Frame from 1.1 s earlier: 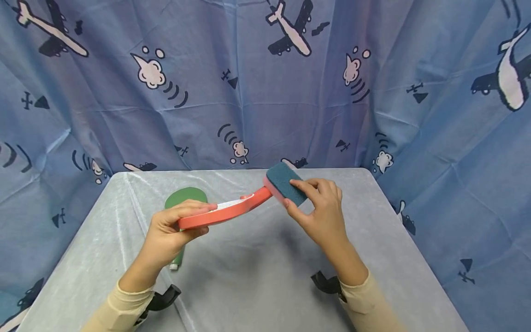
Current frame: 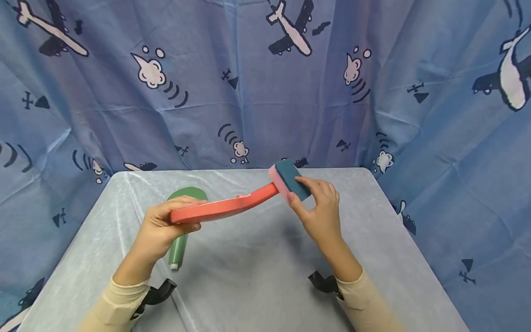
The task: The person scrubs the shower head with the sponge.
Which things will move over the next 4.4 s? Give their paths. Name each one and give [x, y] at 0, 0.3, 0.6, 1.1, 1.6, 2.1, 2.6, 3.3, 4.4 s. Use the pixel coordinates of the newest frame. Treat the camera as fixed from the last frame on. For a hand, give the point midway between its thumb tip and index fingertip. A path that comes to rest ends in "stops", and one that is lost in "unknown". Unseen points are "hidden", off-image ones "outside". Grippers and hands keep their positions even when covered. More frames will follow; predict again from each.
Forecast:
red shower head: [221, 208] [219, 200] [205, 189] [207, 190] [201, 182] [195, 186] [199, 190] [222, 197] [236, 201]
pink and blue sponge: [289, 182] [290, 179] [282, 185] [282, 188] [274, 193] [262, 208] [258, 211] [280, 195] [292, 205]
left hand: [209, 218] [197, 207] [182, 183] [182, 181] [178, 178] [178, 180] [186, 185] [213, 186] [235, 187]
right hand: [299, 188] [308, 182] [301, 187] [301, 188] [293, 195] [280, 209] [273, 214] [291, 201] [303, 208]

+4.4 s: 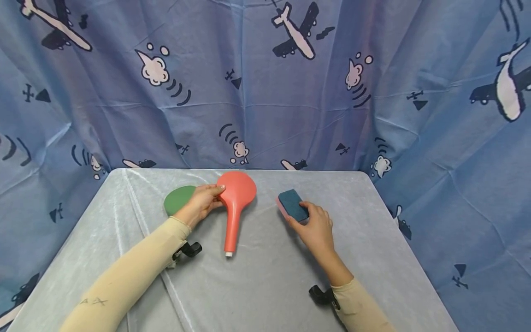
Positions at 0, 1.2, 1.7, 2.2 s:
left hand: [235, 187] [238, 194] [234, 200] [235, 220]
right hand: [302, 210] [302, 217] [301, 220] [298, 222]

